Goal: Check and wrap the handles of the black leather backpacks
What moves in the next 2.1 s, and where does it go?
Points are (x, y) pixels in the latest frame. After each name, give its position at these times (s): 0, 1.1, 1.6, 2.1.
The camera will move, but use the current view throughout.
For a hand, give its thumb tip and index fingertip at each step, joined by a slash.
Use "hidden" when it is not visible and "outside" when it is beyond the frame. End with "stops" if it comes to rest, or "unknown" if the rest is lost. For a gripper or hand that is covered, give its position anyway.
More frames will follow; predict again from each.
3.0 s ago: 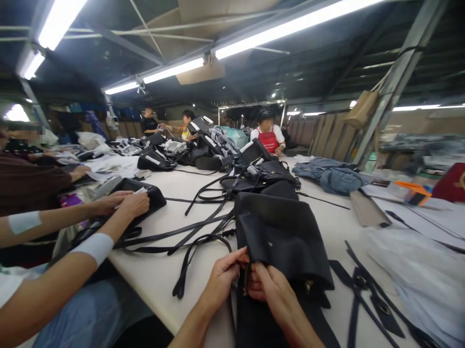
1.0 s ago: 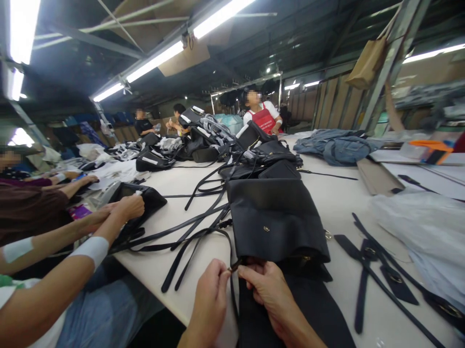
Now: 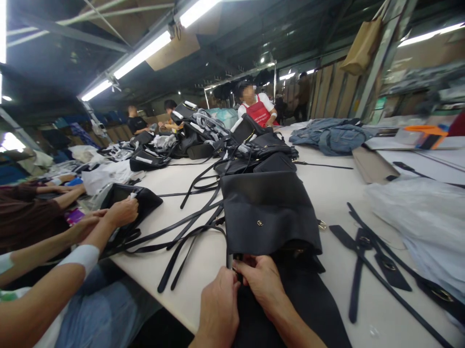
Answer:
black leather backpack with gold hardware: (270, 244) (271, 241) (270, 253) (263, 232)
right hand: (233, 261)/(235, 267) (235, 252)/(239, 268) (348, 326)/(326, 304) (360, 301)/(361, 250)

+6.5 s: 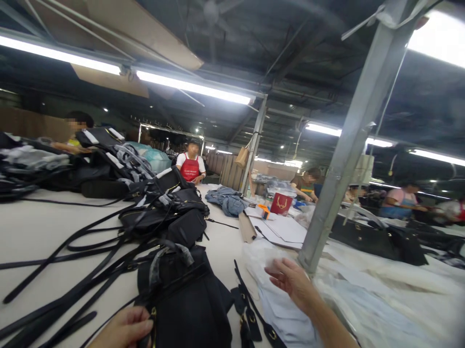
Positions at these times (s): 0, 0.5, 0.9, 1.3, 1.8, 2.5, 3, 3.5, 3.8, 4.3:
black leather backpack with gold hardware: hidden (179, 329) (183, 319) (182, 326) (174, 343) (174, 339) (175, 339) (172, 338) (174, 333) (184, 291)
small piece of white wrapping paper: hidden hidden hidden (269, 277) outside (151, 347) (153, 343) (146, 345) (145, 343) (169, 293)
right hand: (270, 260)/(274, 268) (259, 265)/(256, 269) (281, 273)/(284, 276) (269, 267)/(268, 274) outside (152, 347)/(159, 337) (160, 341)/(161, 339) (144, 318)/(143, 340) (143, 319)/(143, 335) (167, 279)/(169, 291)

